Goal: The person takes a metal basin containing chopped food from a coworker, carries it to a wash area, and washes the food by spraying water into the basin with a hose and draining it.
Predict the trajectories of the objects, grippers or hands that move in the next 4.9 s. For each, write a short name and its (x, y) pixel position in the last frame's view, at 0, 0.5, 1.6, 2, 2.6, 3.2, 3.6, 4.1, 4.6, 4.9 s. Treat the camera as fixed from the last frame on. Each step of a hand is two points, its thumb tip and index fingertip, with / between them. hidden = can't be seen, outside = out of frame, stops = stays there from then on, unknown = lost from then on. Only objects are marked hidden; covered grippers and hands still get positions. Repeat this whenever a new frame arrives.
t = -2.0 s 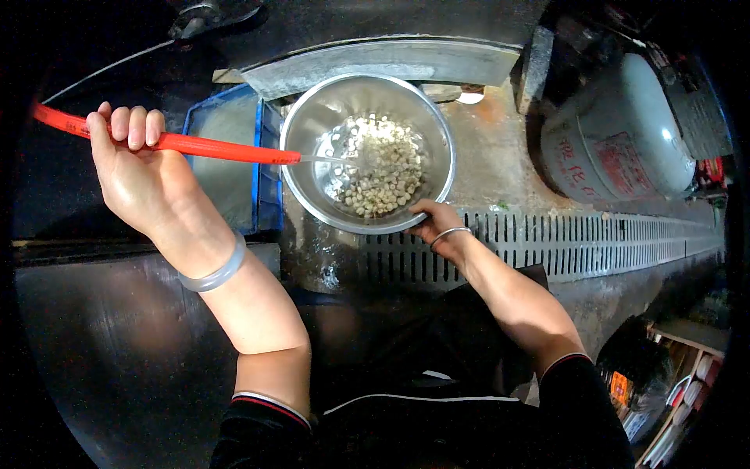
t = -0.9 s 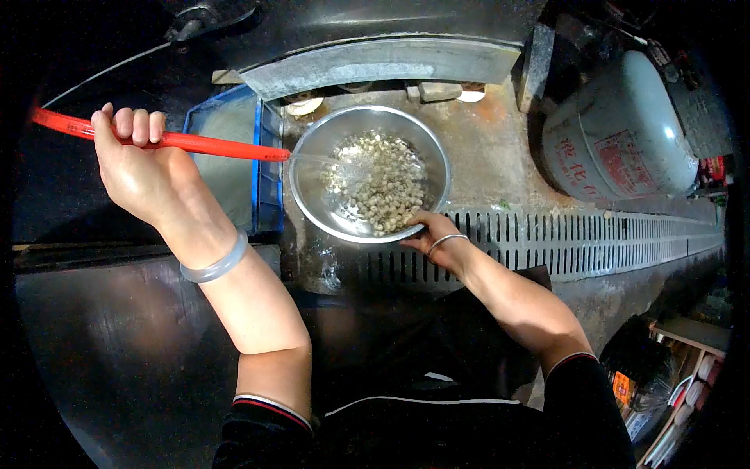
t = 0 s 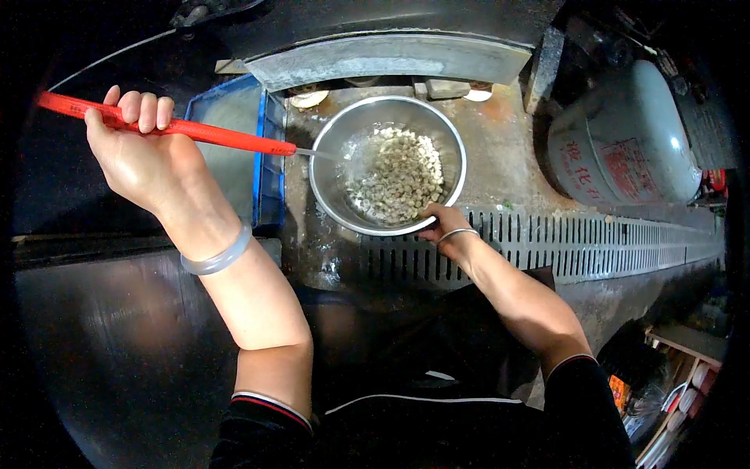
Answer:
steel basin of chopped food: (388, 165) (380, 161) (382, 162) (387, 167) (374, 176) (370, 187) (368, 183) (381, 182) (394, 185) (407, 189)
red water hose: (171, 127) (179, 126) (164, 139) (167, 136) (165, 157) (154, 174) (152, 183) (157, 181) (162, 179) (168, 166)
left hand: (97, 113)/(119, 93) (87, 113)/(106, 101) (80, 111)/(107, 92) (83, 106)/(110, 88) (94, 136)/(112, 123) (86, 164)/(100, 152) (87, 164)/(103, 149) unknown
right hand: (425, 209)/(422, 208) (421, 205)/(417, 205) (424, 204)/(422, 205) (425, 206)/(425, 207) (421, 211)/(420, 212) (420, 213)/(419, 213) (418, 212)/(417, 215) (428, 211)/(427, 214) (438, 214)/(436, 216) (451, 216)/(451, 217)

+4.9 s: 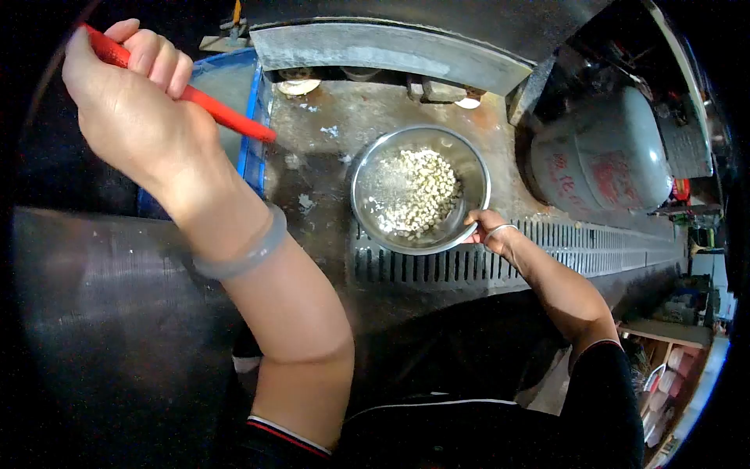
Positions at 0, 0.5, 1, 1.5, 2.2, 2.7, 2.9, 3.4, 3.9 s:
steel basin of chopped food: (420, 189) (438, 199) (449, 206) (455, 206) (462, 205) (469, 205) stops
red water hose: (190, 94) (141, 20) (150, 29) (152, 26) (150, 32) (143, 43) stops
left hand: (101, 36)/(140, 24) outside/(173, 15) (168, 8)/(170, 22) (173, 2)/(168, 20) (170, 10)/(166, 27) (164, 23)/(161, 38) (160, 28)/(158, 44) (158, 24)/(156, 38) (154, 20)/(154, 31)
right hand: (466, 218)/(464, 220) (481, 225)/(478, 225) (495, 224)/(497, 222) (500, 230)/(497, 227) (503, 222)/(504, 221) (509, 223)/(509, 214) (511, 223)/(512, 215) (513, 217)/(513, 205) (514, 215)/(514, 201)

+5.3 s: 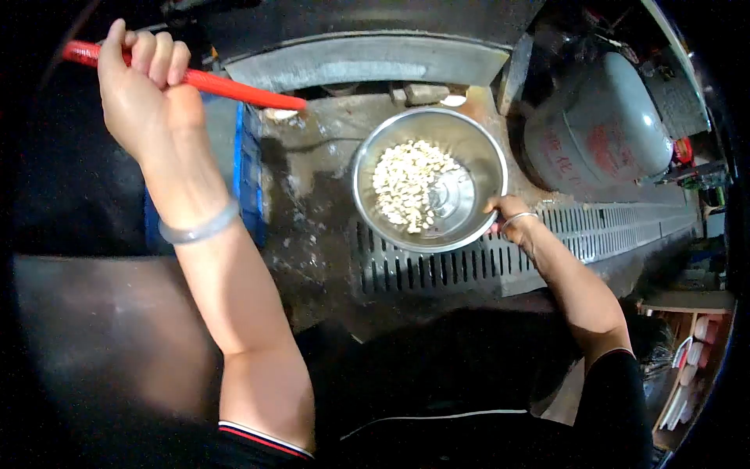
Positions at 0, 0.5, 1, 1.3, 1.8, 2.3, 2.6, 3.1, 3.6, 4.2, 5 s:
steel basin of chopped food: (430, 179) (390, 139) (401, 134) (392, 139) (396, 141) (397, 142) (399, 143) (402, 145) (400, 148) (397, 161) (380, 175)
red water hose: (191, 79) (136, 68) (156, 62) (161, 60) (159, 80) (163, 78) (163, 78) (166, 75) (169, 67) (169, 83) (197, 74)
left hand: (126, 26)/(130, 45) (99, 21)/(106, 45) unknown
right hand: (486, 206)/(482, 204) (450, 185)/(444, 180) (456, 183)/(449, 180) (454, 185)/(445, 180) (456, 186)/(448, 182) (455, 186)/(447, 184) (456, 186)/(449, 186) (459, 186)/(452, 187) (459, 186)/(453, 187) (456, 200)/(452, 198) (430, 197)/(431, 191)

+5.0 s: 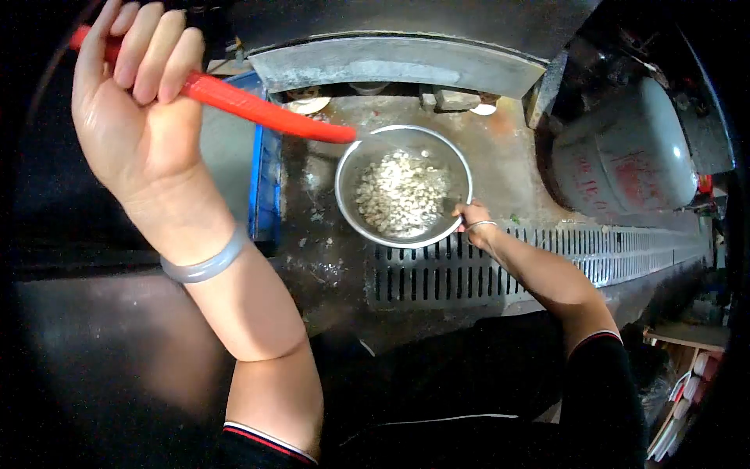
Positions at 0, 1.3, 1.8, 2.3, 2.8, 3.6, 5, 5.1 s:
steel basin of chopped food: (404, 185) (416, 188) (432, 175) (462, 199) (450, 210) (486, 241) (499, 241) (497, 240)
red water hose: (211, 91) (233, 128) (234, 109) (237, 96) (220, 133) (221, 136) (228, 138) (234, 131)
left hand: (122, 12)/(120, 43) (111, 46)/(103, 85) (111, 48)/(119, 54) (114, 59)/(145, 13) (119, 79)/(129, 47) (155, 39)/(168, 48) (153, 39)/(162, 65) (151, 32)/(160, 59)
right hand: (454, 212)/(455, 206) (455, 228)/(453, 225) (480, 223)/(480, 222) (510, 243)/(507, 241) (504, 247)/(501, 244) (535, 265)/(534, 264) (545, 270)/(548, 265) (545, 270)/(546, 265)

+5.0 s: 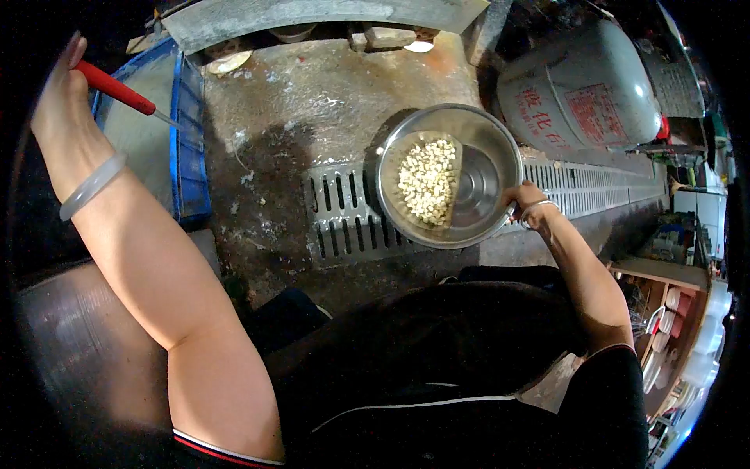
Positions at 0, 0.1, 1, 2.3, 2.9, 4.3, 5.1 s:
steel basin of chopped food: (450, 176) (447, 175) (472, 184) (420, 182) (479, 201) (501, 213) (500, 206)
red water hose: (115, 88) (121, 78) hidden hidden (74, 279) (61, 206) (76, 196)
right hand: (506, 204)/(508, 198) (505, 203)/(506, 198) (534, 222)/(530, 221) (508, 229)/(504, 228) (545, 230)/(542, 226) (553, 232)/(552, 228) (552, 231)/(553, 225)

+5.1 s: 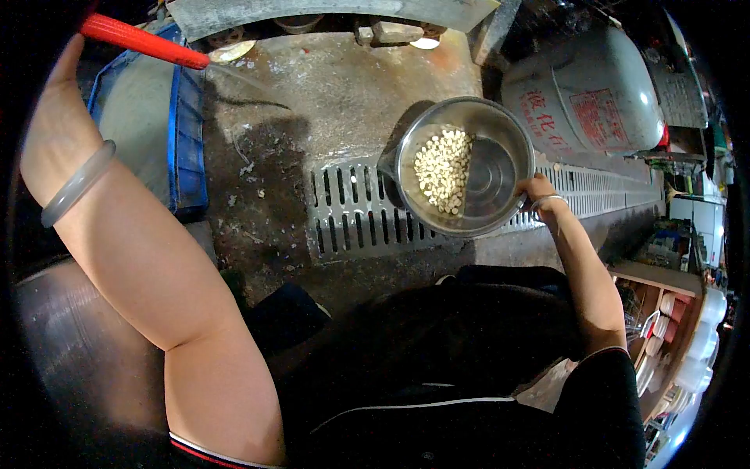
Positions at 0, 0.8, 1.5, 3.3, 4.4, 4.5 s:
steel basin of chopped food: (464, 166) (471, 161) (473, 159) (380, 93) (354, 95) (360, 104)
red water hose: (144, 42) (145, 45) (145, 48) (128, 35) outside outside
right hand: (517, 191)/(519, 187) (521, 182)/(519, 175) (521, 180)/(522, 168) (459, 146)/(458, 145) (440, 139)/(439, 138) (449, 143)/(447, 143)

